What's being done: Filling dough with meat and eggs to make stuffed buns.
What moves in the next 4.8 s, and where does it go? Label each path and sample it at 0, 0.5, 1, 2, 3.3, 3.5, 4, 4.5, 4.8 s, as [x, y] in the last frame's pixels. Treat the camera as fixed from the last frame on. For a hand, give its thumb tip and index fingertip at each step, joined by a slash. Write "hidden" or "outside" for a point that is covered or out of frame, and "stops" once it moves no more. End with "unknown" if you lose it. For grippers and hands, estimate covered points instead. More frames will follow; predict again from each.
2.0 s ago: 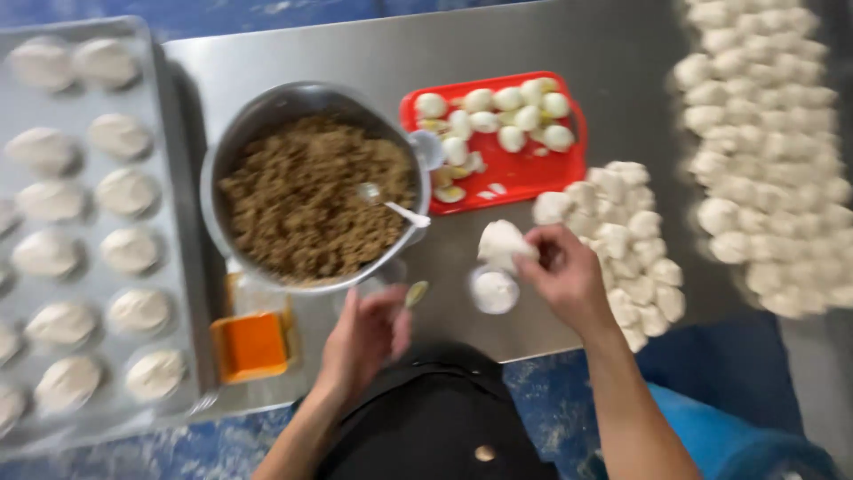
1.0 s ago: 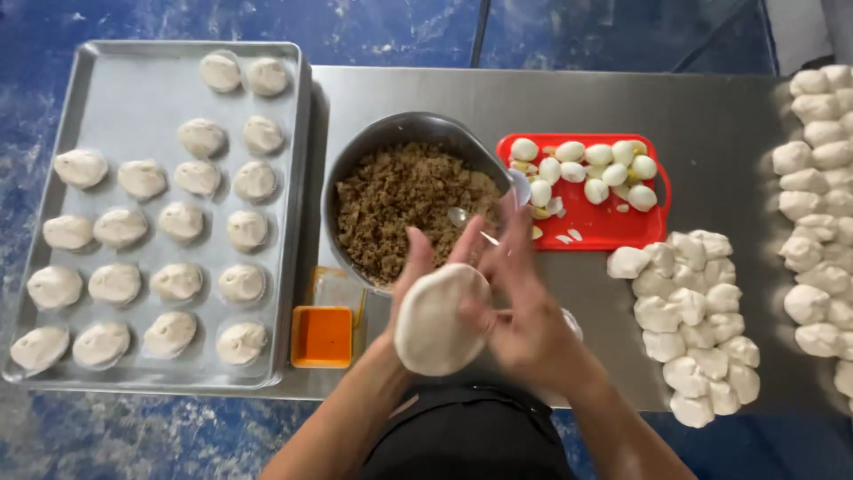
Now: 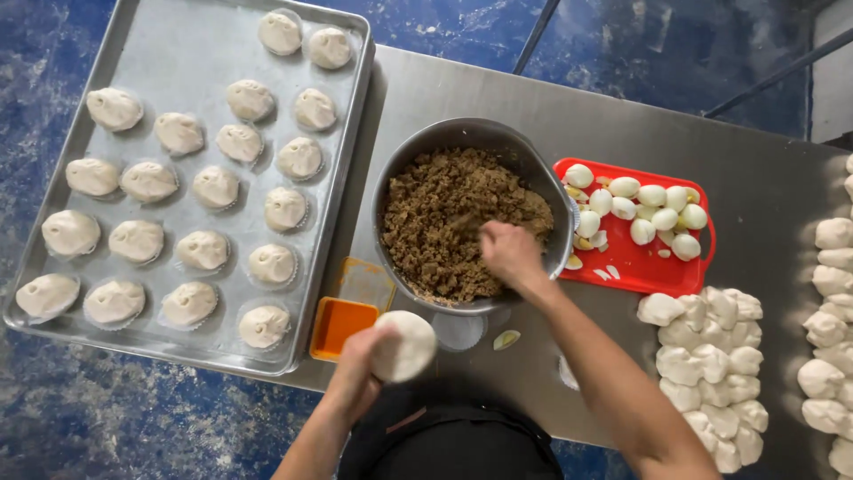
white dough piece: [403, 345] [375, 306] [437, 242] [449, 242] [457, 302] [478, 312] [480, 326] [493, 334] [493, 341]
metal spoon: [473, 233] [460, 250] [459, 257] [469, 252] [512, 248] stops
boiled egg wedge: [507, 340] [507, 340] [507, 340] [507, 340] [514, 339] [509, 335] [546, 341] [504, 344] [502, 357]
left hand: [396, 337]/[409, 330] [373, 295]/[383, 289] [413, 226]/[433, 220] [432, 226]/[448, 223] [454, 306]/[457, 277] [476, 340]/[474, 288] [481, 335]/[482, 299] [499, 340]/[500, 312] [499, 343]/[501, 317]
right hand: [486, 236]/[484, 237] [469, 250]/[464, 254] [478, 277]/[473, 254] [484, 279]/[482, 248] [519, 334]/[526, 333] [499, 341]/[518, 330] [544, 347]/[545, 332] [522, 367]/[523, 343] [534, 375]/[526, 354]

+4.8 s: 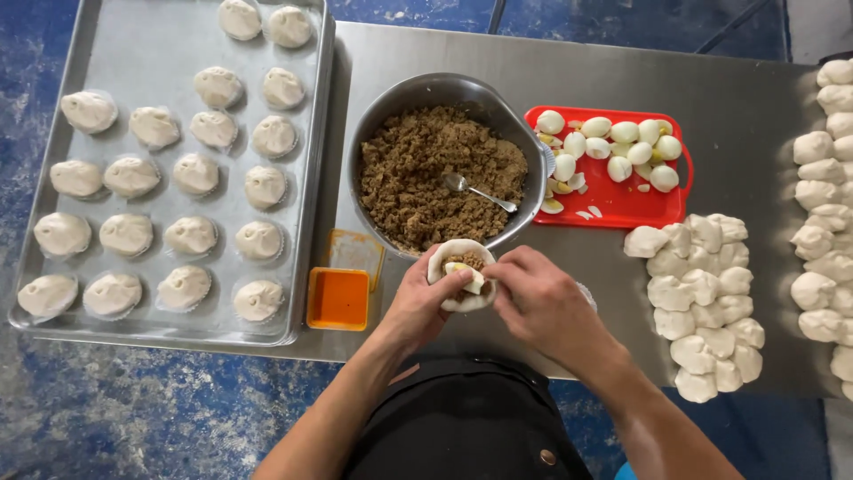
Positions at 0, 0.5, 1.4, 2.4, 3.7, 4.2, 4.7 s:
white dough piece: [461, 273] [447, 250] [473, 269] [471, 268] [465, 272] [460, 255] [460, 268]
boiled egg wedge: [464, 276] [446, 250] [470, 270] hidden hidden hidden hidden
left hand: [465, 272]/[467, 251] [446, 254]/[439, 225] [475, 271]/[472, 236] [471, 283]/[478, 226] [436, 269]/[476, 246] [427, 241]/[462, 226] [438, 242]/[478, 248]
right hand: [495, 289]/[485, 269] [503, 263]/[501, 252] [511, 277]/[518, 243] [487, 291]/[481, 267] [487, 280]/[490, 250] [485, 265]/[489, 252] [478, 276]/[483, 253]

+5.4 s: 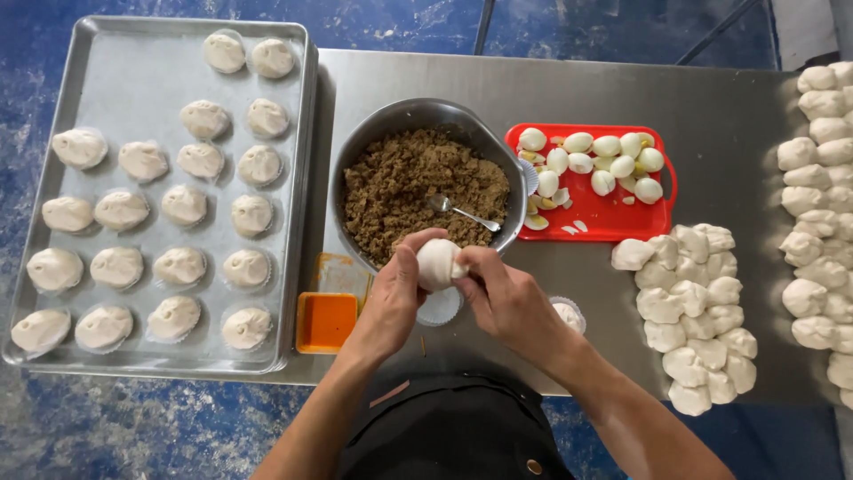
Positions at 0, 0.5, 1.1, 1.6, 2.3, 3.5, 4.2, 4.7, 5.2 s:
white dough piece: [439, 263] [437, 274] [455, 308] [418, 310] [506, 305] stops
white dough piece: [632, 255] [632, 255] [632, 255] [632, 255] [632, 255] [516, 283] [545, 302] [472, 297] [516, 410]
translucent paper bun liner: hidden hidden hidden [418, 310] [506, 307] stops
left hand: [404, 245]/[447, 239] [407, 261]/[438, 239] [421, 289]/[433, 270] [388, 296]/[415, 303] [383, 300]/[400, 299] [446, 213]/[504, 155] [403, 231]/[449, 226] [450, 280]/[474, 273] [481, 397]/[513, 382]
right hand: [457, 279]/[464, 259] [454, 284]/[453, 266] [453, 330]/[452, 286] [427, 320]/[411, 299] [527, 284]/[544, 258] [558, 228]/[618, 159] [541, 290]/[545, 272] [498, 321]/[504, 272] [488, 200]/[486, 197]

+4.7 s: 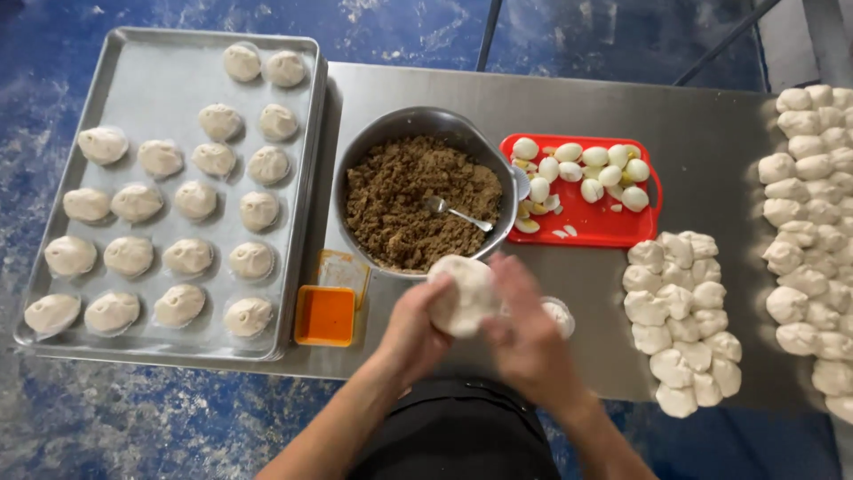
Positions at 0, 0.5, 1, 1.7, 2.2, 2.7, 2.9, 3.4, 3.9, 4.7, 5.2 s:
white dough piece: [462, 295] [503, 401] [494, 334] [384, 299] [368, 299] [392, 272] [411, 227] [376, 250] [414, 221] [396, 222] [378, 227]
metal spoon: [460, 215] [463, 210] [449, 205] [430, 221] [428, 243] [434, 221] [418, 230] [443, 227] [428, 221] [455, 214] [469, 225]
left hand: [442, 278]/[465, 273] [470, 384]/[500, 372] [479, 322]/[495, 313] [385, 302]/[392, 295] [368, 294]/[373, 285] [369, 256]/[389, 252] [385, 215]/[404, 208] [372, 237]/[373, 228] [388, 199]/[407, 198] [401, 209]/[399, 199] [385, 220]/[384, 211]
right hand: [486, 313]/[492, 267] [479, 207]/[477, 204] [461, 214]/[466, 209] [445, 226]/[448, 230] [433, 233]/[433, 235] [438, 225]/[433, 224] [430, 247]/[423, 228] [446, 223]/[442, 224] [436, 234]/[429, 212] [456, 220]/[455, 208] [563, 222]/[570, 222]

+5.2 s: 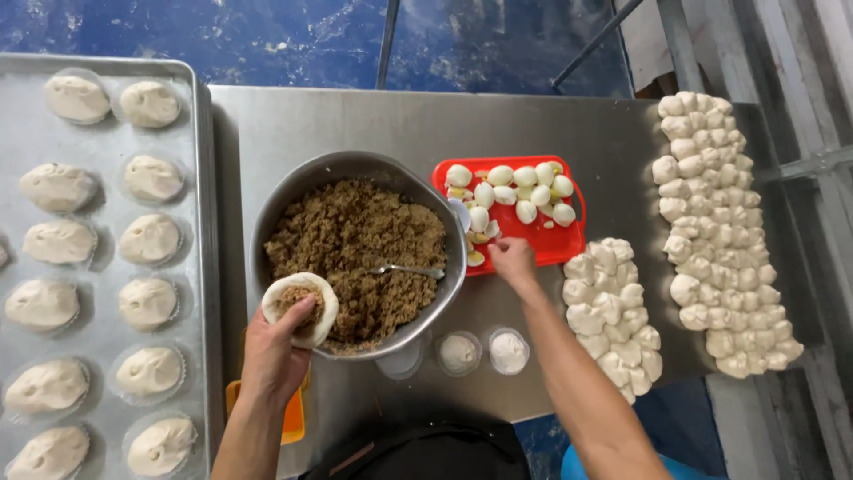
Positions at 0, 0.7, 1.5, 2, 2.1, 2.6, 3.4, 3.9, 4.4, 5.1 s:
white dough piece: [300, 308] [323, 319] [381, 343] [377, 351] [377, 354] [375, 362] [366, 341] [381, 360] [391, 379] [389, 373]
boiled egg wedge: [492, 240] [493, 234] [392, 337] [383, 351] [383, 356] [379, 361] [376, 338] [391, 359] hidden hidden
left hand: [307, 299]/[303, 284] [332, 311]/[325, 293] [370, 336]/[381, 309] [384, 352]/[382, 320] [384, 354]/[380, 321] [383, 369]/[381, 325] [374, 347]/[358, 312] [389, 369]/[380, 324] [401, 383]/[407, 347] [375, 384]/[382, 325]
right hand: [490, 241]/[495, 238] [500, 229]/[502, 226] [391, 351]/[389, 323] [402, 375]/[389, 350] [410, 376]/[392, 351] [392, 372]/[385, 353] [401, 361]/[408, 349] [416, 366]/[414, 341] [422, 386]/[420, 364] [418, 381]/[411, 360]

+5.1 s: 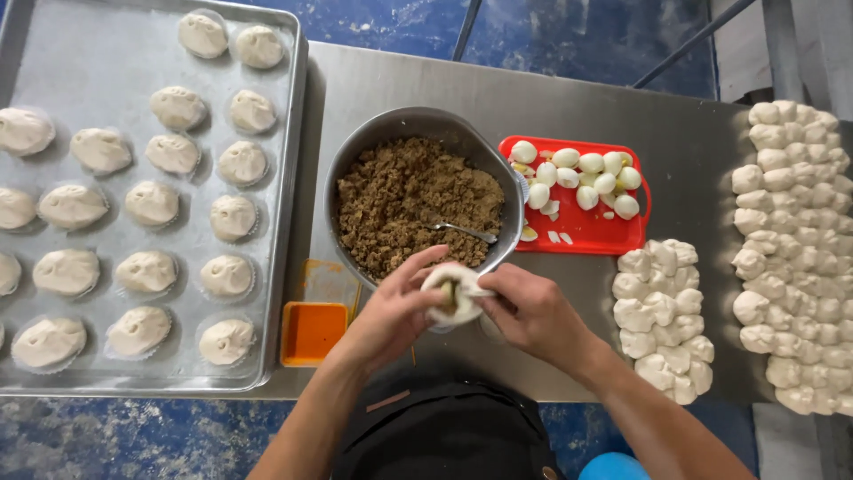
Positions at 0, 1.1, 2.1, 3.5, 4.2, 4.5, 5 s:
white dough piece: [453, 293] [423, 282] [432, 279] [422, 284] [467, 343] [432, 309] [444, 338]
left hand: [441, 297]/[451, 252] [418, 316]/[416, 250] [394, 252]/[434, 244] [392, 244]/[441, 259] [387, 315]/[401, 314] [372, 312]/[388, 317] [373, 301]/[400, 292]
right hand: [478, 306]/[475, 285] [453, 297]/[453, 275] [456, 288]/[457, 271] [440, 305]/[442, 265] [451, 361]/[461, 325] [434, 319]/[424, 295] [441, 357]/[443, 322]

